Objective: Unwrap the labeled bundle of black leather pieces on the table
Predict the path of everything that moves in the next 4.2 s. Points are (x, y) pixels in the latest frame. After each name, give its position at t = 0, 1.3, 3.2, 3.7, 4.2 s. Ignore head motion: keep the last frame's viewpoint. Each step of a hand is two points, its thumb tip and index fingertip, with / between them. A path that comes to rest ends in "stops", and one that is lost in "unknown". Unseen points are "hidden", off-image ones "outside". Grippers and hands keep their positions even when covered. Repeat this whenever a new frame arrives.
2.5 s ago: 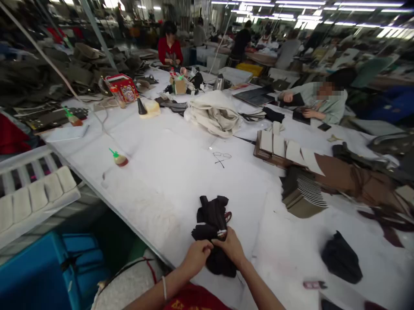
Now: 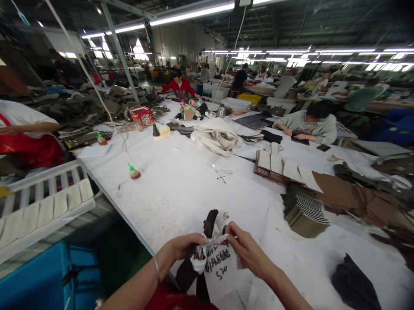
white handwritten paper label: (220, 268) (214, 261) (218, 264) (217, 259) (215, 255)
white and brown tie strip: (212, 241) (211, 238) (218, 241) (214, 235) (210, 231)
right hand: (226, 233)/(229, 240) (220, 264)/(216, 258) (234, 215)/(237, 227) (240, 222)/(239, 215) (222, 254)/(223, 250)

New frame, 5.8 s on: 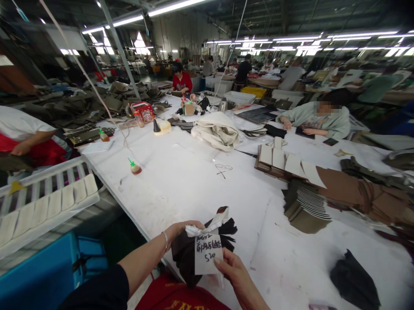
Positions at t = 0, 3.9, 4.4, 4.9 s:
white handwritten paper label: (208, 253) (210, 251) (204, 249) (202, 242)
right hand: (215, 259)/(212, 257) (224, 233)/(220, 230) (216, 245)/(206, 222) (214, 239)/(207, 222)

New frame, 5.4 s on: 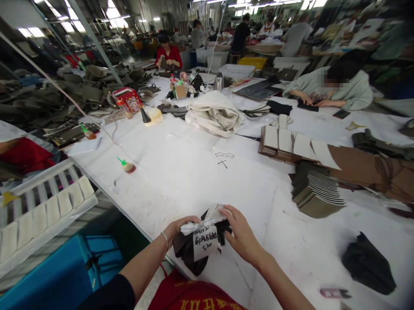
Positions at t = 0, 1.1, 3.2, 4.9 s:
bundle of black leather pieces: (199, 242) (200, 238) (205, 234) (203, 227)
white and brown tie strip: (203, 223) (205, 221) (206, 221) (205, 215)
left hand: (199, 222)/(202, 229) (199, 222)/(203, 229) (201, 218)/(202, 223) (196, 228)/(197, 221)
right hand: (230, 233)/(220, 213) (211, 249)/(208, 245) (208, 250)/(207, 247) (204, 243)/(204, 246)

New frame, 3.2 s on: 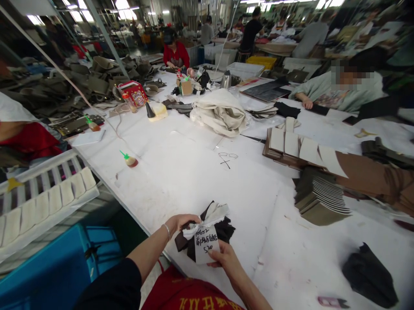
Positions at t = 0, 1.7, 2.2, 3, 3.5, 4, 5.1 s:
white handwritten paper label: (207, 244) (201, 237) (200, 236) (200, 236) (200, 234) (200, 234) (191, 228)
left hand: (201, 217)/(202, 223) (196, 227)/(198, 220) stops
right hand: (207, 251)/(206, 247) (203, 242)/(202, 245) (204, 243)/(204, 246) (205, 245)/(205, 248) (216, 226)/(216, 223) (207, 216)/(204, 216) (204, 216)/(207, 219)

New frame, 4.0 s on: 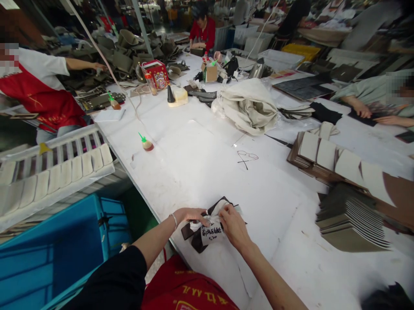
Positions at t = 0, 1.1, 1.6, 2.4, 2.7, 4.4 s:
white and brown tie strip: (214, 217) (214, 217) (217, 216) (228, 222) (239, 218) (229, 217)
left hand: (208, 228)/(212, 219) (207, 225)/(211, 217) (212, 230)/(209, 218) (213, 234)/(209, 219) (213, 232)/(209, 217) (209, 237)/(213, 208)
right hand: (223, 218)/(220, 218) (220, 218)/(223, 221) (227, 219)/(229, 225) (266, 213)/(263, 204) (213, 222)/(209, 220) (231, 227)/(224, 224)

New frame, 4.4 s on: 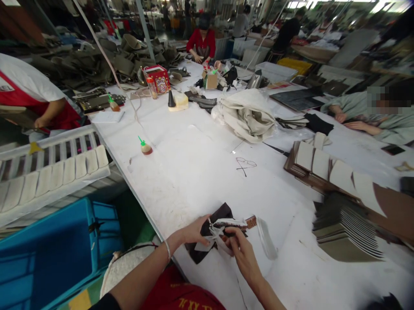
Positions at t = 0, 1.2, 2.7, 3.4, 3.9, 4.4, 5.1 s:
bundle of black leather pieces: (211, 233) (209, 226) (215, 232) (216, 235) (220, 235) (217, 233) (216, 232)
white and brown tie strip: (230, 226) (221, 231) (221, 225) (235, 227) (238, 219) stops
left hand: (209, 247)/(213, 217) (211, 246)/(214, 248) (211, 236)/(217, 220) (217, 238)/(216, 220) (216, 239)/(218, 220) (218, 236)/(216, 217) (216, 236)/(217, 219)
right hand: (232, 237)/(225, 234) (226, 224)/(222, 222) (223, 233)/(223, 231) (246, 218)/(246, 230) (285, 211)/(285, 204) (226, 225)/(228, 235) (227, 220)/(227, 230)

